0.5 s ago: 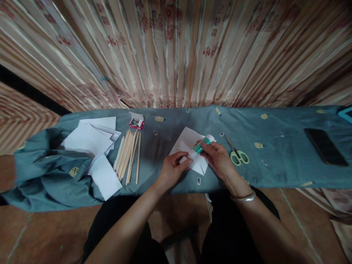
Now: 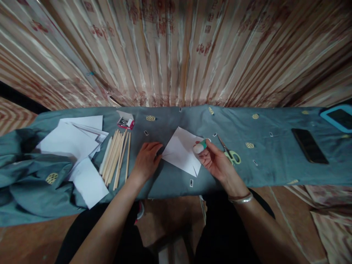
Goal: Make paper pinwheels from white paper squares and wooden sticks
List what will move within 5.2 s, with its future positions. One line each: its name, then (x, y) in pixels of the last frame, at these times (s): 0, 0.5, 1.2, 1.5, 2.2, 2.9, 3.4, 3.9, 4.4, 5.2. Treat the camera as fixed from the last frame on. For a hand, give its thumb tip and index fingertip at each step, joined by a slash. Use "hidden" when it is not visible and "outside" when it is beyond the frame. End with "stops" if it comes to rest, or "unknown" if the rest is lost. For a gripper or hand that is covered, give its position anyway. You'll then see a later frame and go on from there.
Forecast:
green and white glue stick: (202, 146) (206, 139) (199, 143) (198, 144) (195, 143) (196, 145) stops
white glue stick cap: (166, 159) (152, 159) stops
left hand: (159, 153)/(163, 146) (191, 171)/(194, 156) stops
right hand: (204, 138)/(200, 143) (199, 139)/(202, 143) (190, 146)/(193, 145) (189, 148)/(191, 145) (186, 147)/(191, 147) (188, 149)/(191, 148) stops

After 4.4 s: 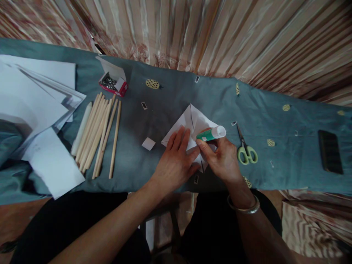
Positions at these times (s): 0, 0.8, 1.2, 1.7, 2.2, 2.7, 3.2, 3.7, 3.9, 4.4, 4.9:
green and white glue stick: (210, 135) (208, 134) (207, 134) (207, 133) (207, 131) (210, 132) (212, 134) (224, 130) (213, 134) (193, 142) (188, 143)
white glue stick cap: (149, 144) (149, 144) (149, 144) (149, 144) (149, 144) (149, 144) (149, 144) (149, 144) (149, 144) (160, 146) (164, 148)
right hand: (198, 140)/(201, 136) (197, 140)/(200, 138) (197, 140)/(200, 138) (195, 139)/(199, 137) (196, 137)/(200, 135) (199, 136)/(203, 136) (201, 138)/(203, 137) (230, 124)/(217, 128) (214, 128)/(205, 130) (197, 144)/(194, 139) (192, 147)/(192, 140)

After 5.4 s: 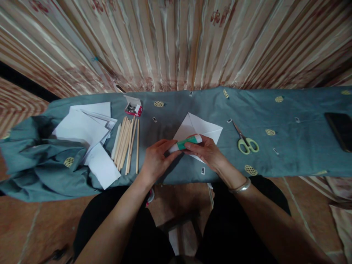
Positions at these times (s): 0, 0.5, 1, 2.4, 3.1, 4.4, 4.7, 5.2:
green and white glue stick: (186, 143) (159, 135) stops
white glue stick cap: (173, 148) (149, 142) stops
left hand: (182, 151)/(179, 143) (157, 139)/(155, 134) (197, 160)/(198, 150) (196, 149)/(198, 148) stops
right hand: (185, 144)/(187, 142) (205, 136)/(203, 134) (216, 148)/(205, 144) (201, 143)/(202, 144) (206, 144)/(196, 138) (203, 146)/(194, 139) (202, 147)/(194, 140) (207, 145)/(198, 135)

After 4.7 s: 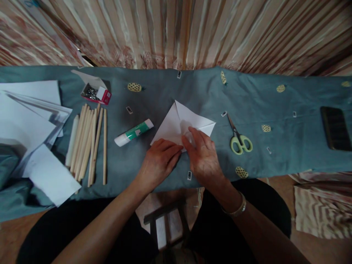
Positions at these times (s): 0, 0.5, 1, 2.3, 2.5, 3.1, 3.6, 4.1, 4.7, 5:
white paper square with diagonal cuts: (184, 132) (183, 132) (183, 134) (180, 137) (180, 138) (180, 142) (194, 153) (195, 154) (194, 153) (193, 151)
left hand: (181, 153)/(184, 151) (180, 153)/(183, 149) (176, 153)/(180, 148) (175, 151)/(180, 144) (176, 151)/(179, 142) (190, 167)/(190, 163) (191, 181)/(194, 179) (192, 184)/(194, 181) (190, 184)/(200, 175) (192, 186)/(199, 178)
right hand: (189, 148)/(179, 139) (195, 146)/(185, 133) (209, 128)/(206, 118) (214, 144)/(208, 136) (213, 143)/(210, 136) (215, 147)/(210, 143) (226, 167)/(214, 158) (215, 183)/(209, 180) (199, 162)/(200, 163) (197, 160)/(198, 161)

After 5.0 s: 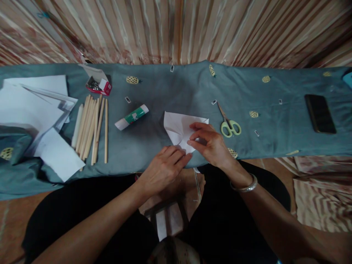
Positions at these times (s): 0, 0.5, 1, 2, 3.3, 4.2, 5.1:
left hand: (184, 163)/(191, 156) (185, 162)/(190, 156) (185, 162)/(190, 156) (185, 163)/(190, 156) (185, 162)/(187, 159) (183, 161)/(188, 156) (166, 145)/(173, 140)
right hand: (189, 142)/(189, 142) (188, 141)/(189, 142) (187, 141)/(189, 142) (187, 142)/(187, 140) (189, 149)/(177, 142) (205, 122)/(200, 111) (204, 136)/(203, 131)

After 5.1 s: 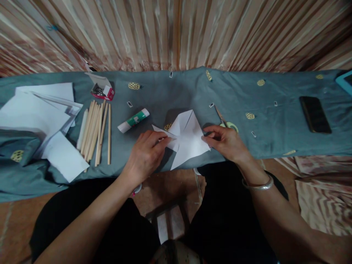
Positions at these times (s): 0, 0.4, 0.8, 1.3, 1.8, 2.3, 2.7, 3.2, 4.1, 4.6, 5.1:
left hand: (166, 146)/(173, 142) (185, 165)/(187, 160) (170, 157)/(173, 155) (172, 158)/(176, 155) (162, 155)/(168, 152) (170, 160)/(173, 156) (176, 163)/(180, 156) (176, 162)/(183, 153) stops
right hand: (203, 137)/(202, 132) (203, 138)/(202, 134) (203, 142)/(202, 138) (208, 147)/(199, 138) (199, 156)/(193, 149) (195, 156)/(189, 155) (186, 148)/(185, 149) (181, 144)/(181, 146) stops

